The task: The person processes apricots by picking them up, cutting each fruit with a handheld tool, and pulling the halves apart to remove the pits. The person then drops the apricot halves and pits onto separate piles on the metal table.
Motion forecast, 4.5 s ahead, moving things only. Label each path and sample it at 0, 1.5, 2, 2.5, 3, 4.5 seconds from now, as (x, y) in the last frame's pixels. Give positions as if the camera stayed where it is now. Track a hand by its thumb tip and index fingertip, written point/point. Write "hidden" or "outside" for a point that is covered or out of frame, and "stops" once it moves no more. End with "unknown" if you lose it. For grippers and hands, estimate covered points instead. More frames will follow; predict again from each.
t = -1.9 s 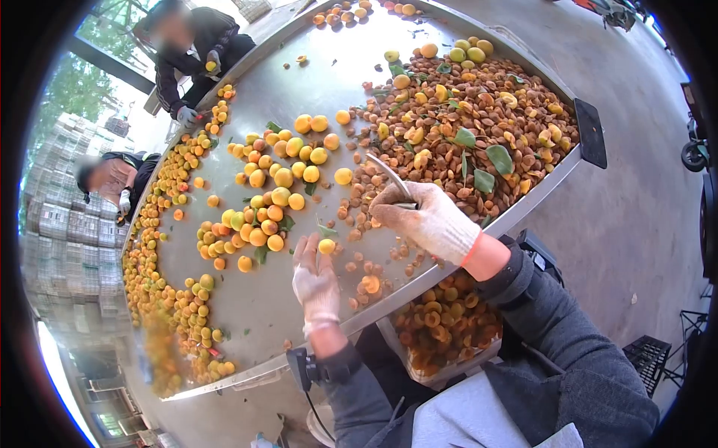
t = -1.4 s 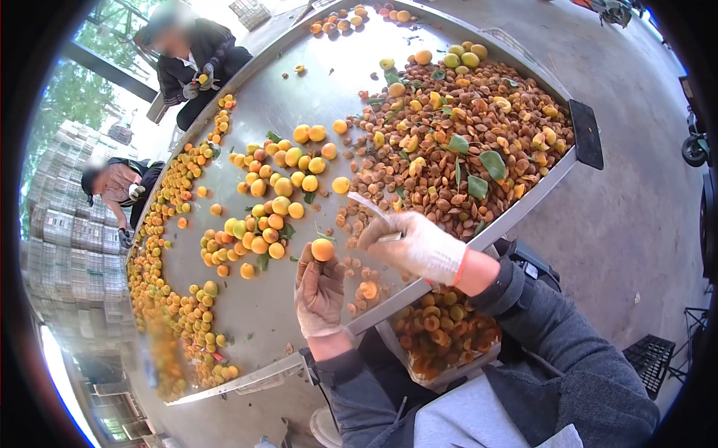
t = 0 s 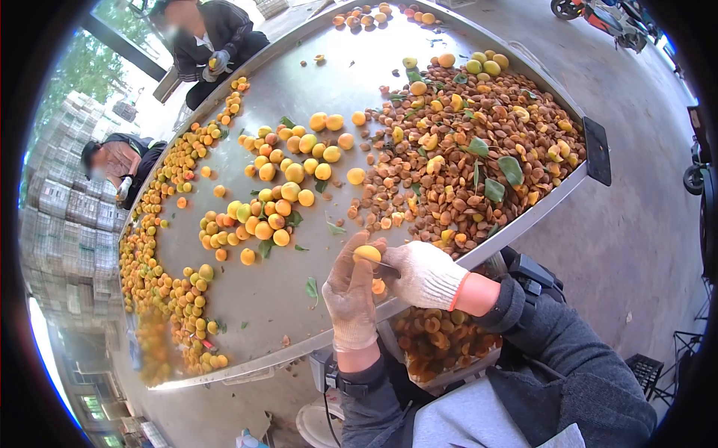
curved knife with red handle: (393, 269) (475, 204) (468, 213) (443, 200) (386, 254) (501, 166)
orange apricot: (367, 255) (384, 258) (403, 250) (368, 246) hidden hidden
left hand: (370, 257)/(362, 237) (371, 255)/(378, 236) (396, 246)/(395, 233) (363, 247)/(362, 233) (362, 249)/(356, 238) (380, 181)/(345, 181)
right hand: (387, 276)/(373, 260) (446, 182)/(439, 167) (433, 198)/(427, 188) (429, 172)/(429, 163) (384, 262)/(372, 245) (481, 168)/(476, 149)

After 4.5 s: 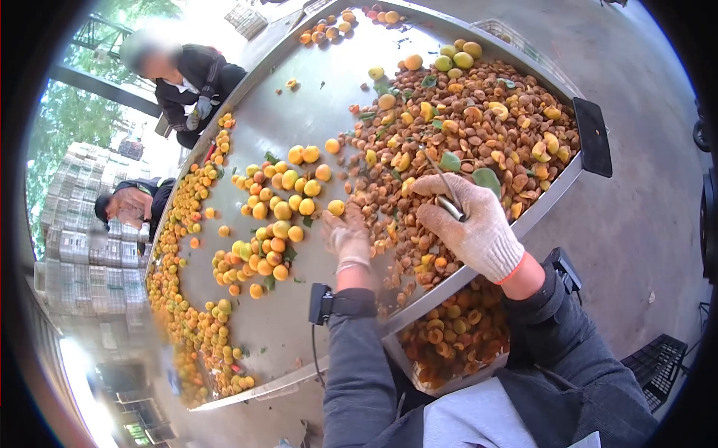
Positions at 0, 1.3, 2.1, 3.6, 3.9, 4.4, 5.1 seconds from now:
curved knife with red handle: (452, 202) (384, 296) (380, 300) (416, 255) (415, 274) (400, 235) (342, 246)
yellow apricot: (337, 207) (343, 276) (355, 280) (353, 294) (379, 288) (359, 273) (325, 257)
left hand: (358, 210)/(328, 212) (334, 290)/(330, 264) (360, 291)/(339, 270) (326, 301)/(344, 276) (360, 289)/(374, 271) (347, 281)/(353, 263) (310, 263)/(312, 249)
right hand: (428, 209)/(423, 187) (379, 306)/(370, 299) (369, 306)/(364, 300) (379, 271)/(368, 259) (387, 257)/(379, 245) (381, 208)/(377, 198) (331, 256)/(332, 242)

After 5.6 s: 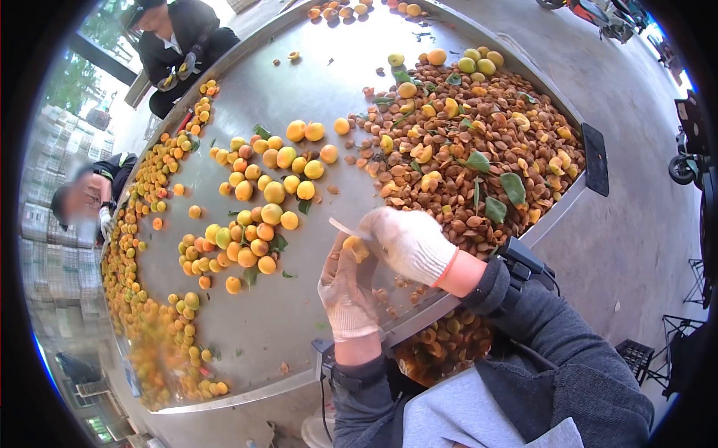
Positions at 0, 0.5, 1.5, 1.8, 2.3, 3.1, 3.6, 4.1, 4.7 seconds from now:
curved knife with red handle: (361, 237) (421, 196) (393, 271) (389, 270) (388, 279) (417, 239) (485, 207) (455, 189) (409, 207)
orange apricot: (289, 221) (289, 221) (348, 251) (360, 257) (363, 268) (378, 268) (374, 261) (387, 253) (348, 239)
left hand: (345, 249)/(342, 233) (333, 255)/(321, 241) (351, 264)/(316, 225) (374, 268)/(321, 229) (380, 279)/(355, 247) (372, 281)/(364, 249) (378, 271)/(365, 241) (393, 259)/(383, 235) (343, 245)/(338, 228)
right hand: (376, 240)/(370, 233) (405, 200)/(401, 189) (386, 281)/(371, 273) (385, 280)/(368, 269) (386, 292)/(375, 286) (393, 264)/(383, 257) (461, 189)/(451, 172) (438, 162)/(434, 149) (386, 207)/(377, 193)

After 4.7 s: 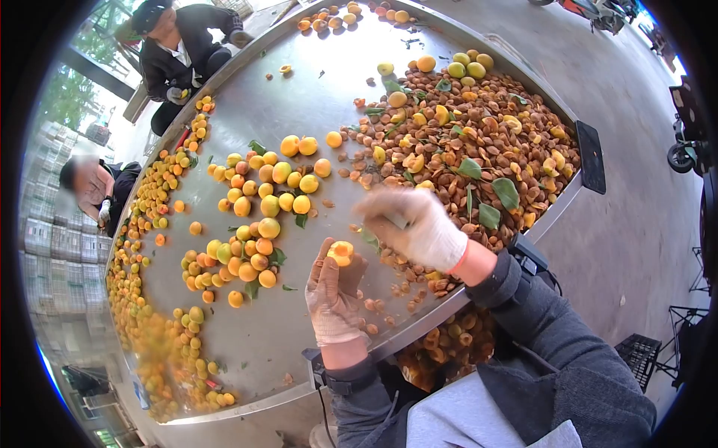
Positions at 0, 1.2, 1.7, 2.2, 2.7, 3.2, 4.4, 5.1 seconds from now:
curved knife with red handle: (397, 221) (421, 221) (377, 279) (366, 282) (400, 257) (392, 255) (404, 229) (456, 189)
yellow apricot: (302, 204) (309, 209) (330, 261) (335, 265) (322, 267) (343, 293) (375, 281) (366, 260)
left hand: (336, 259)/(331, 242) (317, 214)/(302, 197) (326, 272)/(310, 238) (355, 270)/(301, 244) (348, 275)/(294, 244) (331, 282)/(317, 250) (351, 253)/(377, 239) (352, 258)/(340, 248)
right hand: (375, 221)/(365, 208) (395, 211)/(392, 218) (366, 289)/(360, 279) (360, 285)/(354, 277) (384, 272)/(377, 271) (373, 281)/(365, 274) (390, 201)/(384, 191) (438, 164)/(428, 150)

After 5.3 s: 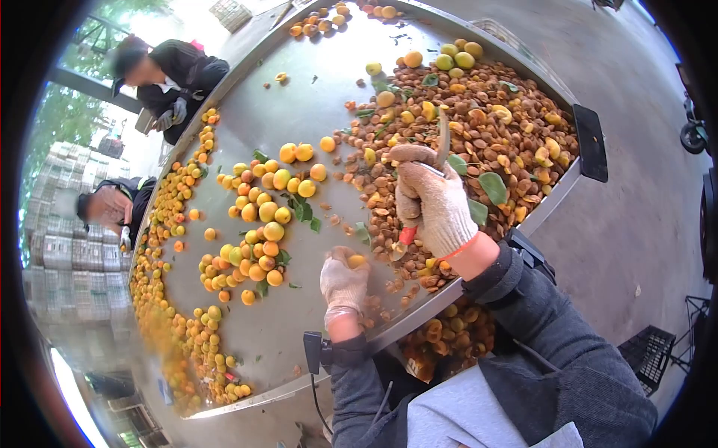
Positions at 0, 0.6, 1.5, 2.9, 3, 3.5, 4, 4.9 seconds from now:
curved knife with red handle: (429, 190) (413, 205) (359, 285) (362, 248) (363, 258) (401, 232) (398, 213) (403, 202)
yellow-orange apricot: (274, 278) (272, 277) (319, 278) (317, 274) (317, 275) (365, 269) (362, 273) (400, 299)
left hand: (363, 263)/(346, 254) (277, 276)/(265, 270) (320, 278)/(297, 253) (321, 280)/(313, 258) (316, 280)/(311, 259) (367, 268)/(361, 251) (365, 272)/(365, 253) (399, 296)/(384, 292)
right hand: (406, 169)/(396, 156) (388, 191)/(379, 180) (353, 294)/(343, 281) (345, 274)/(345, 268) (346, 267)/(342, 260) (363, 230)/(351, 218) (380, 188)/(372, 178) (382, 195)/(369, 187)

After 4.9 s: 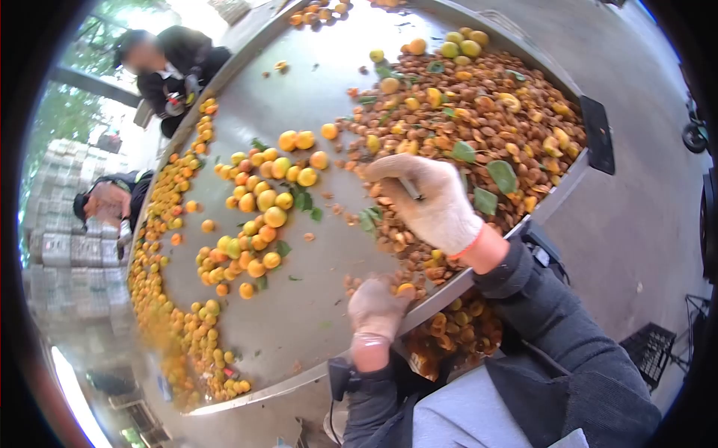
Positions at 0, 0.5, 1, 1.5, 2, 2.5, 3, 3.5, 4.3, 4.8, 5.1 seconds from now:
curved knife with red handle: (412, 188) (421, 166) (394, 198) (363, 273) (360, 271) (364, 278) (361, 254) (418, 212) (399, 218) (401, 211) (383, 220)
yellow-orange apricot: (271, 260) (271, 260) (278, 255) (315, 259) (331, 265) (337, 272) (345, 261) (356, 274) (373, 274) (376, 273) (347, 266)
left hand: (404, 289)/(389, 284) (331, 304)/(322, 283) (273, 266)/(271, 246) (307, 271)/(302, 242) (337, 273)/(314, 244) (347, 279)/(326, 252) (355, 269)/(334, 240) (334, 265)/(346, 246) (348, 252)/(370, 238) (369, 260)/(376, 240) (323, 255)/(336, 238)
right hand: (389, 180)/(376, 172) (390, 169)/(378, 160) (365, 211)/(352, 204) (355, 288)/(344, 279) (356, 287)/(345, 278) (360, 297)/(353, 293) (348, 264)/(338, 236) (379, 206)/(367, 194) (381, 191)/(376, 180) (379, 193)/(374, 180) (360, 215)/(350, 206)

